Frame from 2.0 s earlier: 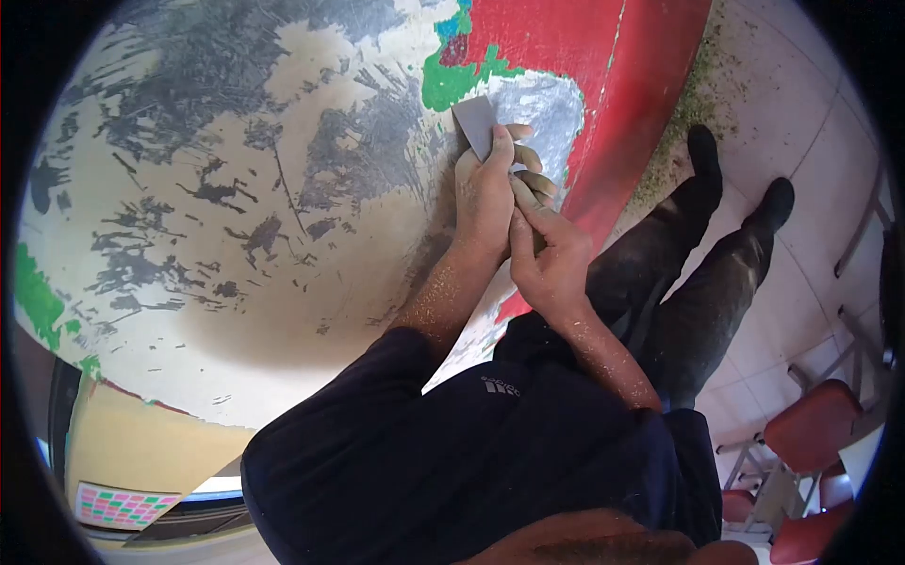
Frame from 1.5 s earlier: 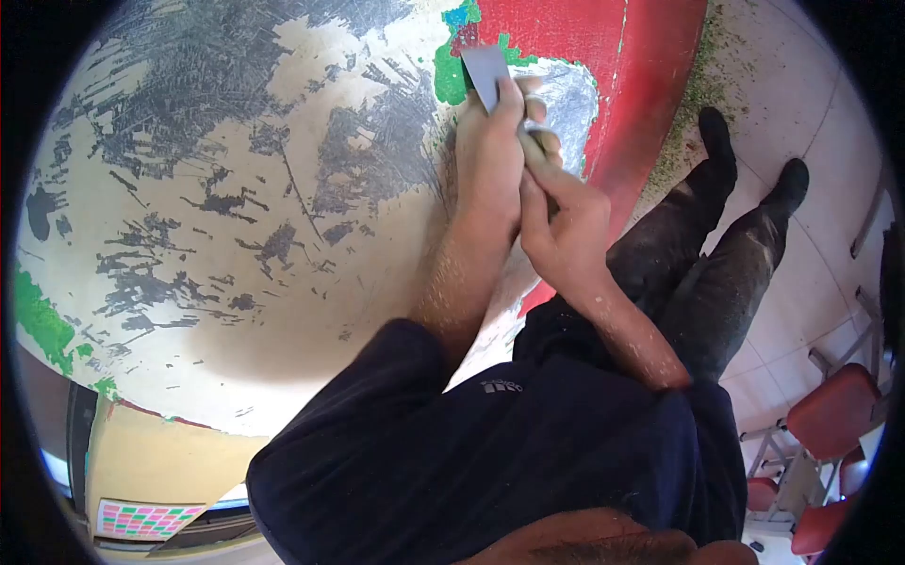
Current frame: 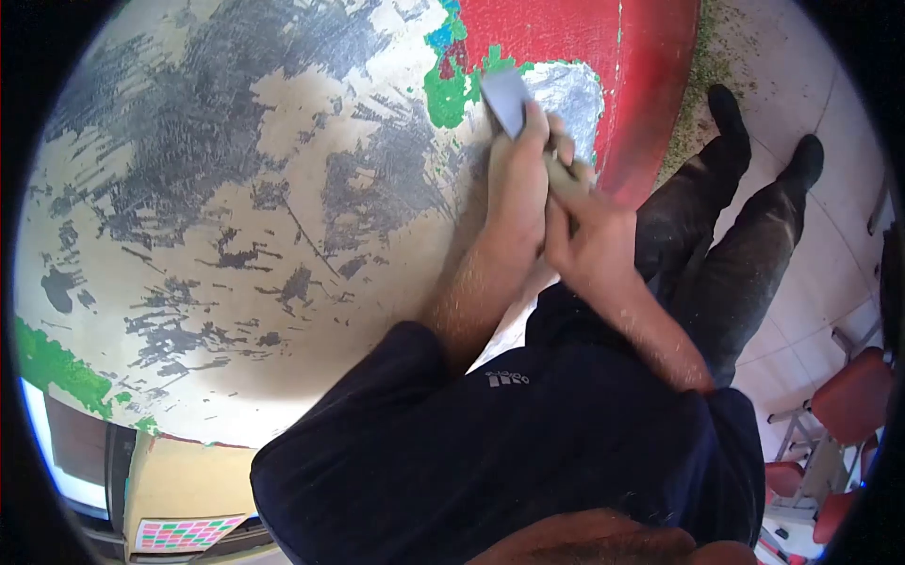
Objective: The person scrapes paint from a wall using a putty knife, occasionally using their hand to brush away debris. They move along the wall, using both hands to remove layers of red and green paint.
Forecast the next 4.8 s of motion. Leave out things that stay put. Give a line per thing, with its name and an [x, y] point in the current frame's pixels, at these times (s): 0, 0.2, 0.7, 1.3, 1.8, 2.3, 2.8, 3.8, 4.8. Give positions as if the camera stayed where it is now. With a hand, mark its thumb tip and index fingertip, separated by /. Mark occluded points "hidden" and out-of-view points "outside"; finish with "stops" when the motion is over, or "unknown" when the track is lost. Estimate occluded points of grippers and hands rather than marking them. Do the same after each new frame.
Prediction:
putty knife with wooden handle: [513, 120] [515, 151] [478, 163] [477, 169] [478, 166] [475, 173] [475, 164] [522, 86] [548, 81]
left hand: [525, 108]/[551, 131] [534, 133]/[559, 153] [495, 137]/[532, 160] [493, 141]/[525, 161] [492, 151]/[524, 174] [491, 144]/[521, 166] [492, 133]/[525, 160] [538, 80]/[565, 100] [566, 68]/[590, 88]
right hand: [553, 201]/[542, 171] [561, 228]/[547, 192] [554, 249]/[534, 221] [542, 240]/[530, 210] [545, 234]/[529, 206] [538, 238]/[527, 217] [539, 233]/[530, 216] [564, 176]/[558, 142] [590, 162]/[588, 118]

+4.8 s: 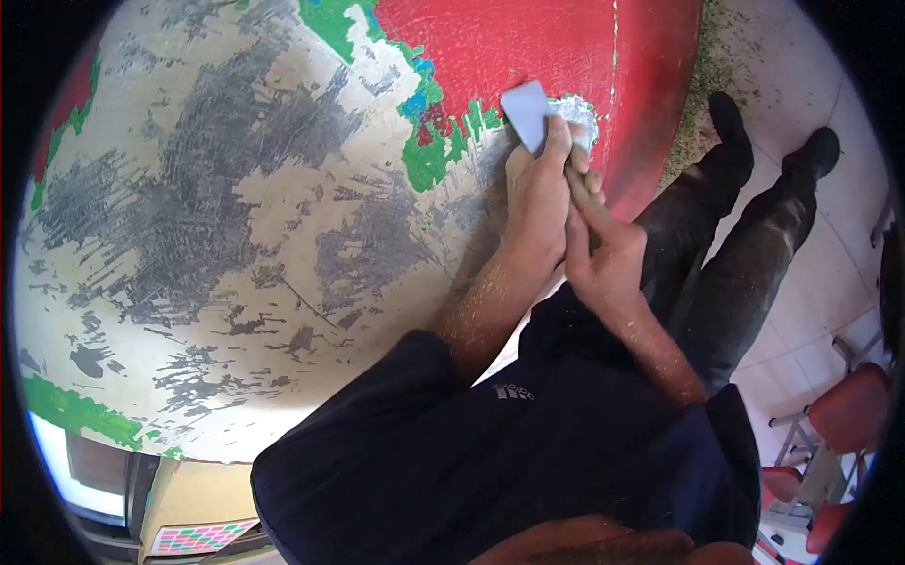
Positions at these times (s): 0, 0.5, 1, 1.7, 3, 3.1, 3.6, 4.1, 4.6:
putty knife with wooden handle: [533, 131] [526, 143] [520, 171] [504, 179] [501, 160] [500, 136] [514, 141] [506, 109] [506, 116]
left hand: [551, 117]/[577, 135] [549, 124]/[573, 148] [540, 143]/[562, 164] [528, 158]/[553, 177] [516, 142]/[551, 160] [512, 127]/[547, 140] [531, 128]/[562, 150] [522, 90]/[558, 130] [521, 99]/[555, 125]
right hand: [573, 215]/[573, 170] [565, 221]/[566, 186] [560, 237]/[556, 204] [551, 252]/[545, 233] [546, 224]/[538, 187] [549, 211]/[540, 172] [557, 209]/[552, 171] [559, 189]/[552, 145] [555, 196]/[542, 154]

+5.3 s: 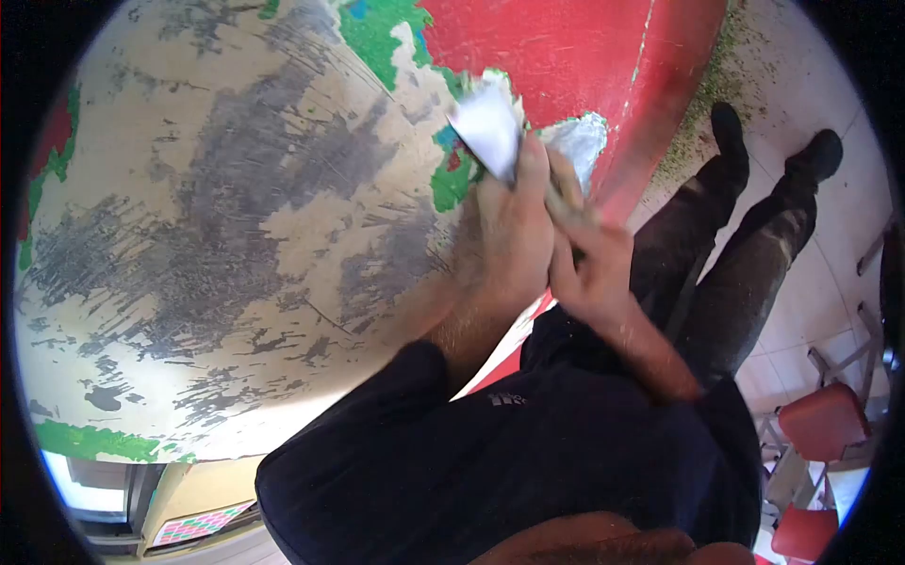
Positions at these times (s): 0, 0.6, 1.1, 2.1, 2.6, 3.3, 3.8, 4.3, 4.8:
putty knife with wooden handle: [499, 151] [512, 125] [542, 164] [530, 155] [511, 187] [524, 162] [526, 155] [538, 129] [756, 102]
left hand: [532, 142]/[568, 181] [530, 108]/[569, 141] [564, 149]/[587, 189] [555, 139]/[585, 177] [535, 167]/[570, 204] [553, 149]/[579, 179] [551, 149]/[580, 175] [564, 117]/[590, 148] [586, 170]/[548, 81]
right hand: [557, 238]/[545, 194] [565, 207]/[550, 160] [573, 229]/[571, 186] [572, 239]/[563, 194] [560, 255]/[551, 214] [572, 237]/[561, 198] [569, 237]/[557, 199] [583, 213]/[561, 187] [770, 119]/[749, 81]

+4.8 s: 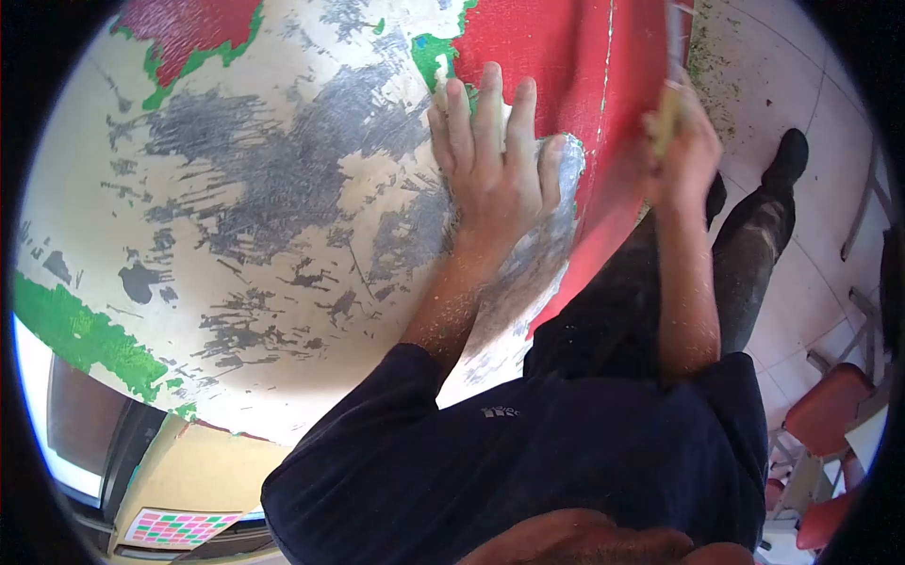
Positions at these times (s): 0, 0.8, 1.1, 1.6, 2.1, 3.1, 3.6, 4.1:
putty knife with wooden handle: [670, 88] [543, 155] [523, 155] [516, 148] [515, 164] [519, 149] [521, 191] [519, 160]
left hand: [548, 134]/[519, 81] [559, 142]/[585, 149] [536, 139]/[561, 151] [531, 128]/[555, 143] [528, 153]/[556, 168] [535, 152]/[553, 166] [539, 183]/[557, 198] [539, 157]/[558, 176]
right hand: [679, 93]/[666, 77] [594, 215]/[579, 183] [566, 212]/[555, 188] [556, 204]/[546, 179] [553, 210]/[544, 182] [554, 214]/[543, 189] [559, 224]/[544, 220] [553, 219]/[540, 201]

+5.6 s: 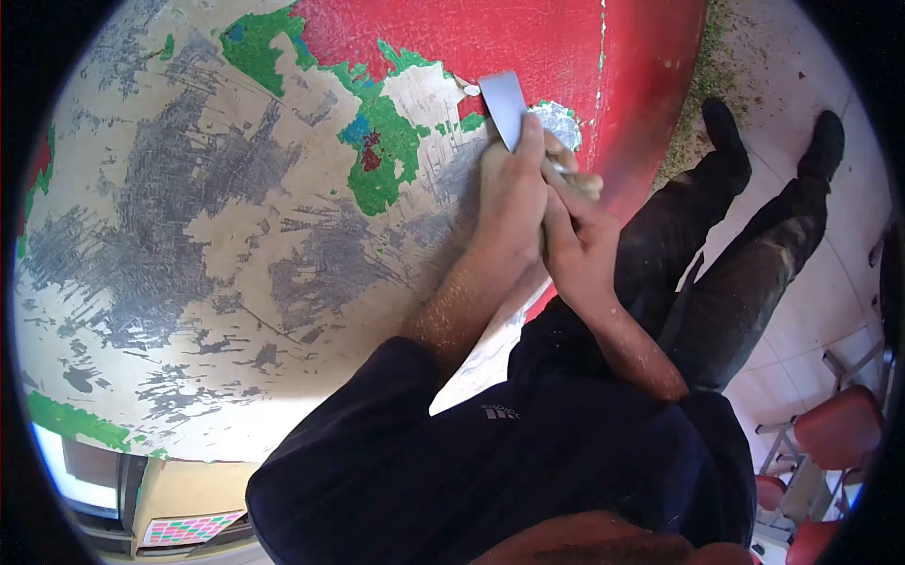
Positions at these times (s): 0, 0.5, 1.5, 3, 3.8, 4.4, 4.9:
putty knife with wooden handle: [509, 126] [482, 188] [461, 90] [818, 188] [477, 160] [452, 139] [474, 148]
left hand: [528, 125]/[547, 157] [508, 179]/[532, 209] [475, 77]/[517, 104] [549, 96]/[528, 55] [455, 154]/[500, 160] [473, 137]/[522, 146] [482, 118]/[531, 129]
right hand: [548, 200]/[536, 172] [532, 247]/[517, 219] [521, 185]/[503, 158] [824, 217]/[821, 178] [508, 241]/[491, 204] [486, 244]/[474, 189] [542, 223]/[536, 188]

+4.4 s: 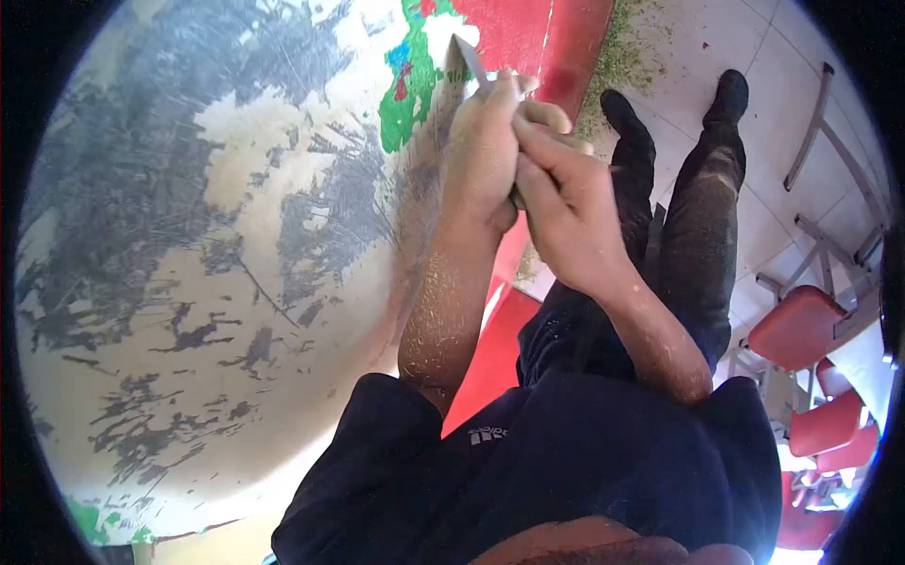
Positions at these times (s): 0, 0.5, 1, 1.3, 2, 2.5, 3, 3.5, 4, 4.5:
putty knife with wooden handle: [479, 76] [478, 95] [482, 76] [483, 74] [482, 85] [483, 79] [483, 52] [468, 69] [492, 44] [489, 18]
left hand: [498, 76]/[530, 89] [494, 66]/[527, 80] [505, 59]/[530, 80] [516, 52]/[536, 81] [502, 62]/[529, 94] [512, 64]/[536, 95] [510, 29]/[536, 63] [487, 58]/[520, 86] [519, 37]/[543, 64] [508, 10]/[530, 39]
right hand: [523, 162]/[503, 117] [539, 159]/[530, 131] [544, 151]/[531, 129] [539, 152]/[524, 128] [537, 154]/[524, 121] [539, 155]/[528, 125] [542, 133]/[528, 105] [521, 154]/[509, 105] [541, 128]/[531, 83] [529, 101]/[513, 64]

